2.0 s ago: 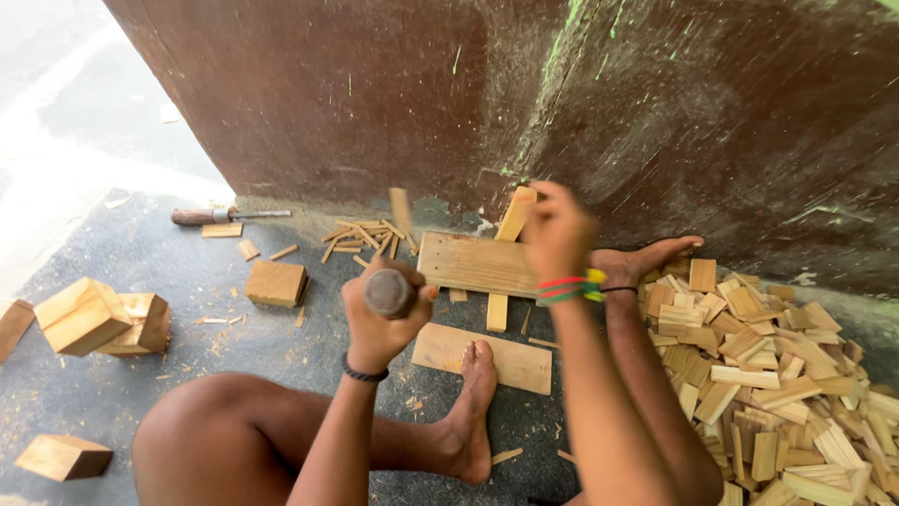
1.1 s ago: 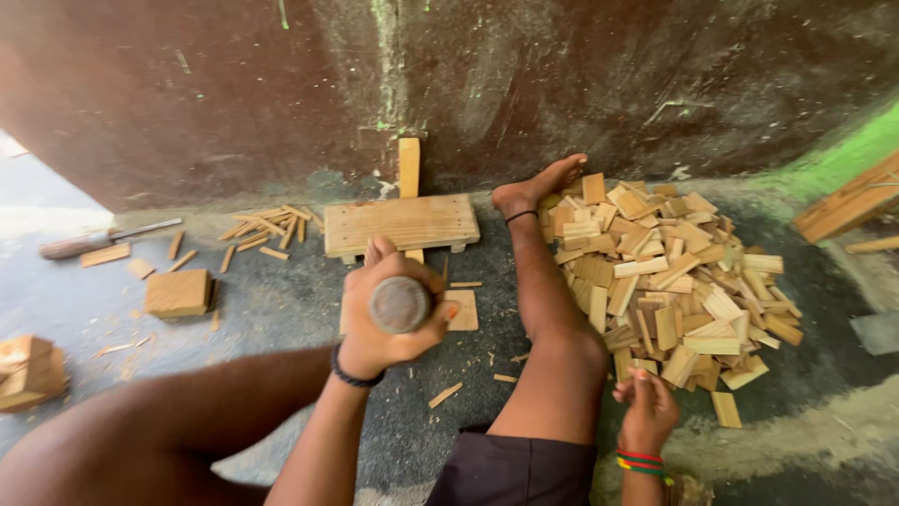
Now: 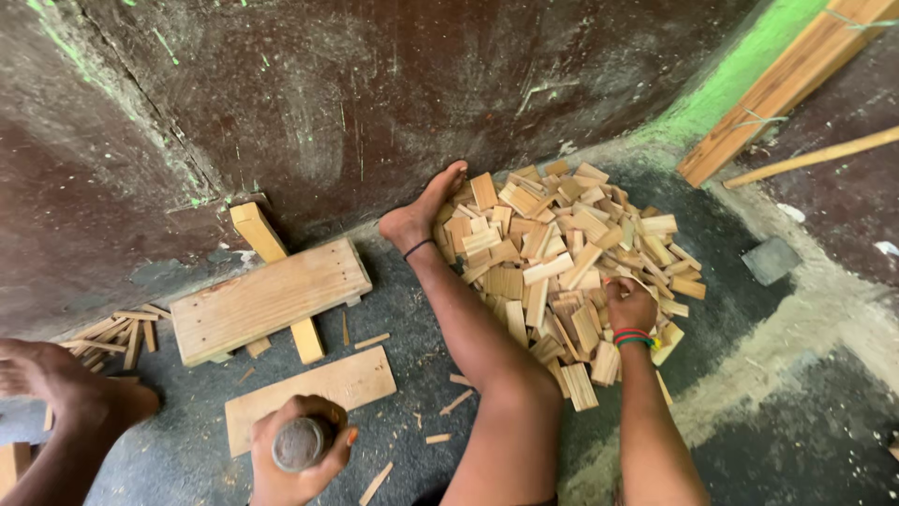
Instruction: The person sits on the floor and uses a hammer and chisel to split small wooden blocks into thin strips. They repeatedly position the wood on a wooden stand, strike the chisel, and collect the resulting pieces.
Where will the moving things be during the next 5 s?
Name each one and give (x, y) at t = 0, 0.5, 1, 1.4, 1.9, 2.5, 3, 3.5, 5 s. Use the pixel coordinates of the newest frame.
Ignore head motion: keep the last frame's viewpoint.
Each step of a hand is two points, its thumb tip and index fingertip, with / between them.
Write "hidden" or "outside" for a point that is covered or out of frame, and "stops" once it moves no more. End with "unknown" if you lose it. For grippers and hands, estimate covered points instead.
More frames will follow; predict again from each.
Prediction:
chisel with round wooden handle: (305, 440) (309, 430) (303, 423) (311, 424) (236, 436) (234, 419) (211, 441) (195, 459) (235, 406)
small flat wood piece: hidden hidden (553, 277) (432, 303) (363, 375) (381, 390) (393, 368) (409, 347) hidden
left hand: (353, 429)/(334, 416) (352, 420)/(331, 409) (345, 412)/(325, 401) (357, 418)/(332, 412) (282, 420)/(256, 422) (271, 401)/(242, 402) (248, 422)/(217, 429) (242, 446)/(203, 450) (281, 390)/(254, 385)
right hand: (611, 281)/(616, 282) (531, 257)/(561, 248) (553, 261)/(560, 258) (454, 298)/(453, 290) (376, 372)/(380, 367) (374, 402)/(384, 358) (392, 389)/(391, 364) (404, 364)/(404, 348) (339, 380)/(340, 363)

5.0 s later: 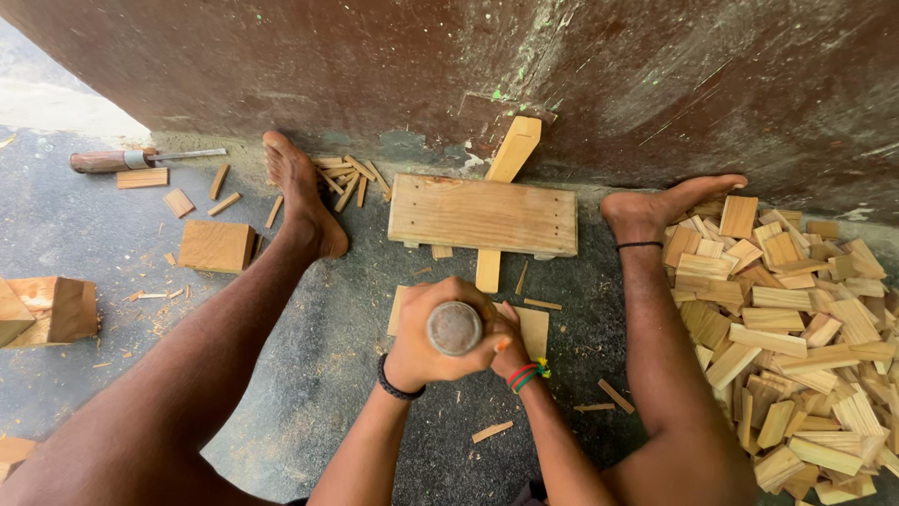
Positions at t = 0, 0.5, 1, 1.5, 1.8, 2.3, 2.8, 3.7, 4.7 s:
chisel with round wooden handle: (454, 327) (512, 349) (576, 377) (609, 399) (627, 407) (585, 376) (559, 335) (576, 349) (566, 292)
left hand: (506, 339)/(480, 318) (549, 370)/(522, 341) (595, 425)/(577, 376) (628, 443)/(615, 390) (636, 448)/(638, 394) (592, 409)/(591, 357) (585, 363)/(567, 328) (598, 382)/(582, 341) (596, 323)/(596, 272)
right hand: (473, 322)/(481, 307) (737, 201)/(722, 203) unknown

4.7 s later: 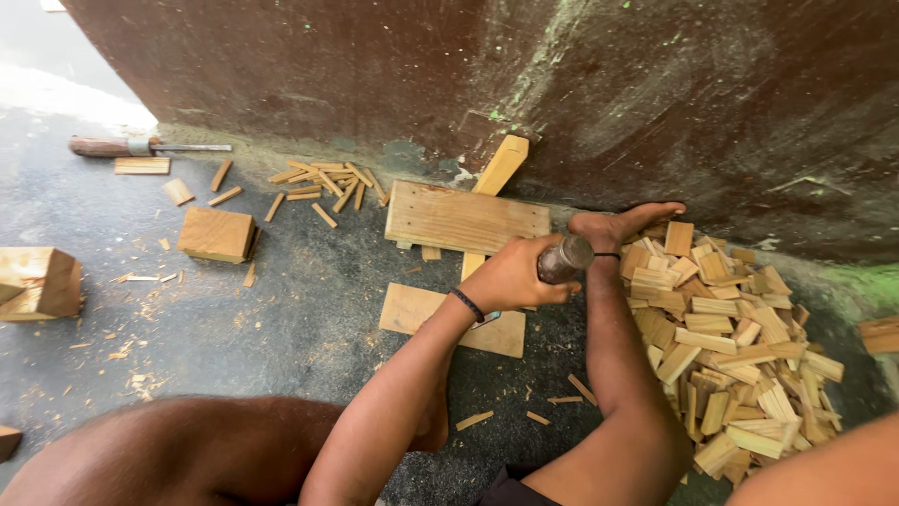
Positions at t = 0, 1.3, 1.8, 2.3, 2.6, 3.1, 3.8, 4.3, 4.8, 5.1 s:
chisel with round wooden handle: (546, 271) (526, 302) (538, 299) (558, 336) (534, 279) (541, 294) (560, 317) (510, 247) (539, 285) (547, 302)
left hand: (571, 296)/(571, 256) (551, 332)/(558, 290) (553, 331)/(548, 296) (570, 369)/(578, 332) (555, 307)/(569, 275) (558, 318)/(558, 281) (566, 354)/(574, 329) (542, 260)/(534, 237) (561, 317)/(564, 284) (561, 330)/(564, 293)
right hand: (645, 208)/(633, 220) (488, 230)/(500, 271) (620, 226)/(576, 253) (625, 241)/(565, 245) (654, 240)/(590, 237) (669, 243)/(608, 238) (652, 248)/(625, 228) (629, 253)/(613, 229) (625, 256)/(626, 213) (738, 237)/(717, 171)

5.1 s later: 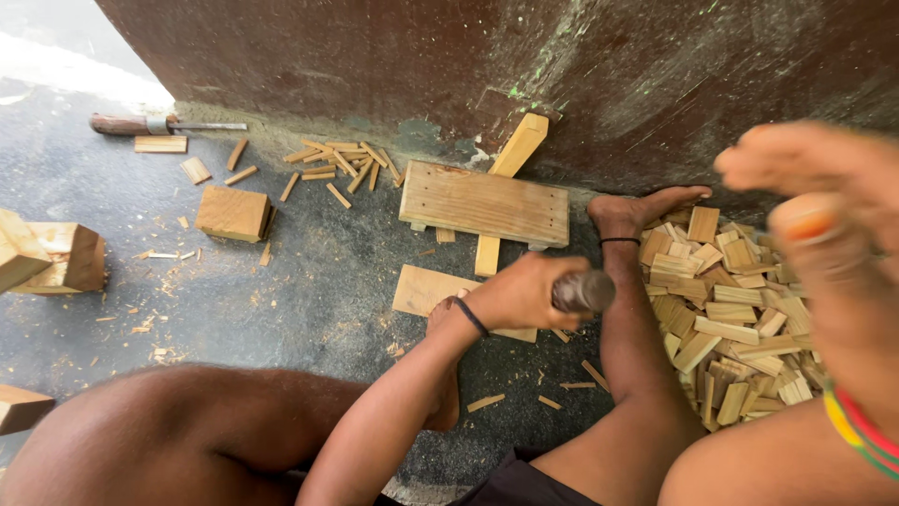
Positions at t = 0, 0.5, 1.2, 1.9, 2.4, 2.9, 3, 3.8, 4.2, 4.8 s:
chisel with round wooden handle: (569, 294) (570, 266) (552, 292) (549, 329) (555, 293) (555, 291) (557, 291) (573, 309) (554, 287) (552, 298)
left hand: (583, 322)/(587, 285) (584, 296)/(586, 259) (568, 318)/(574, 281) (563, 334)/(573, 300) (563, 323)/(569, 283) (564, 319)/(570, 276) (569, 319)/(571, 276) (581, 338)/(585, 305) (569, 314)/(568, 280) (567, 315)/(574, 277)
right hand: (801, 225)/(773, 155) (731, 142)/(723, 162) (517, 180)/(527, 212) (500, 241)/(535, 271) (592, 260)/(567, 259) (600, 249)/(570, 253) (605, 247)/(574, 252) (646, 250)/(631, 241) (755, 213)/(709, 210) (508, 205)/(527, 226)

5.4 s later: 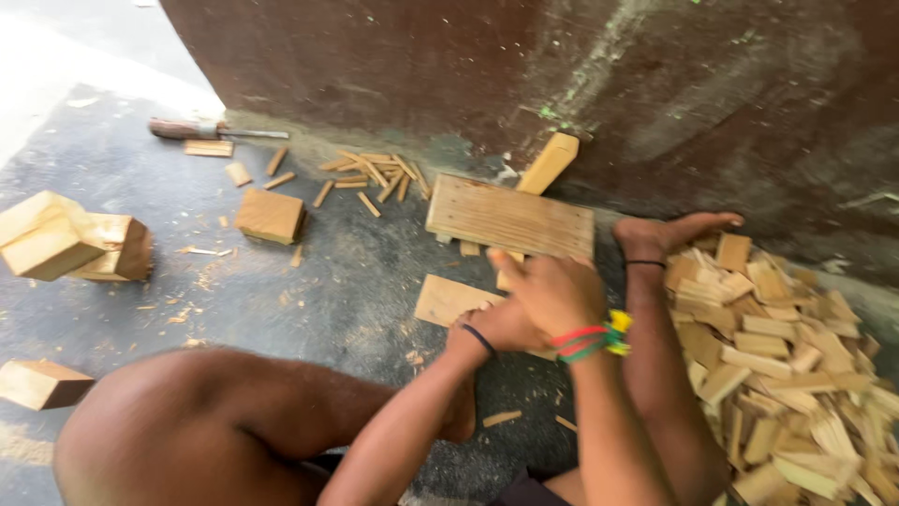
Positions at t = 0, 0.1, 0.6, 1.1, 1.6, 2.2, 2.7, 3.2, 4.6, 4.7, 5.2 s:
chisel with round wooden handle: (571, 314) (572, 315) (572, 320) (570, 309) (572, 313) (560, 317) (568, 308) hidden (569, 311) (566, 312) (586, 295)
left hand: (562, 331)/(577, 290) (562, 341)/(568, 311) (577, 343)/(584, 307) (583, 337)/(587, 302) (587, 341)/(594, 305) (584, 336)/(589, 303) (582, 338)/(589, 295) (561, 347)/(570, 314) (580, 342)/(585, 311) (579, 341)/(582, 310) (600, 331)/(613, 293)
right hand: (493, 248)/(522, 276) (507, 251)/(527, 278) (605, 259)/(577, 274) (599, 246)/(577, 265) (585, 243)/(578, 261) (528, 239)/(551, 257) (578, 167)/(604, 195) (512, 281)/(527, 289) (592, 246)/(605, 239) (644, 245)/(649, 235) (768, 283)/(698, 251)

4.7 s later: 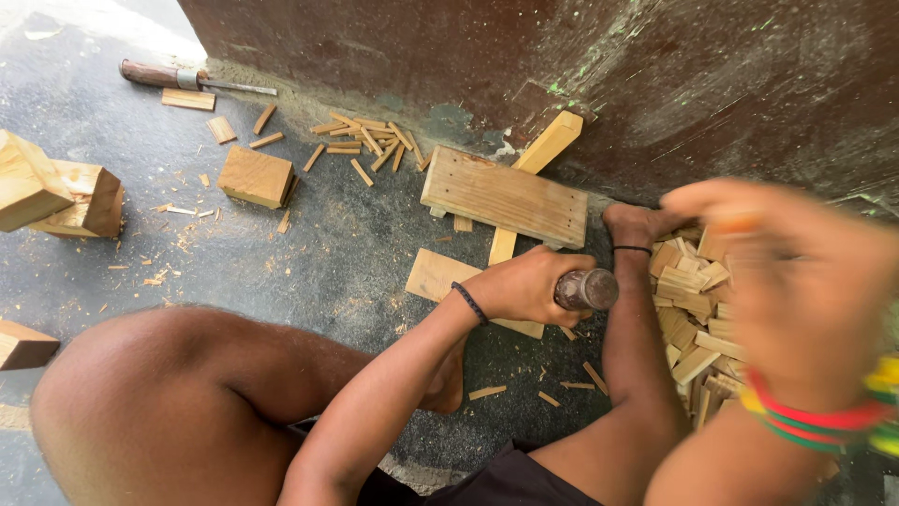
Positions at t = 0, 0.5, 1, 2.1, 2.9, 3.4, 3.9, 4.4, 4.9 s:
chisel with round wooden handle: (570, 291) (590, 275) (570, 280) hidden (524, 248) (532, 265) (550, 275) (548, 271) (549, 248)
small flat wood piece: hidden hidden hidden hidden (505, 276) (489, 275) (515, 284) (517, 287) (523, 294)
left hand: (582, 321)/(586, 290) (602, 313)/(617, 275) (581, 314)/(588, 279) (555, 313)/(565, 280) (558, 263)/(546, 248) (564, 285)/(553, 265) (568, 300)/(562, 268) (562, 296)/(560, 270) (571, 273)/(568, 243)
right hand: (697, 223)/(687, 214) (864, 268)/(743, 234) (832, 241)/(732, 210) (512, 214)/(547, 215) (486, 300)/(488, 284) (471, 294)/(478, 297) (491, 297)/(495, 296) (540, 297)/(540, 285) (663, 185)/(660, 183)

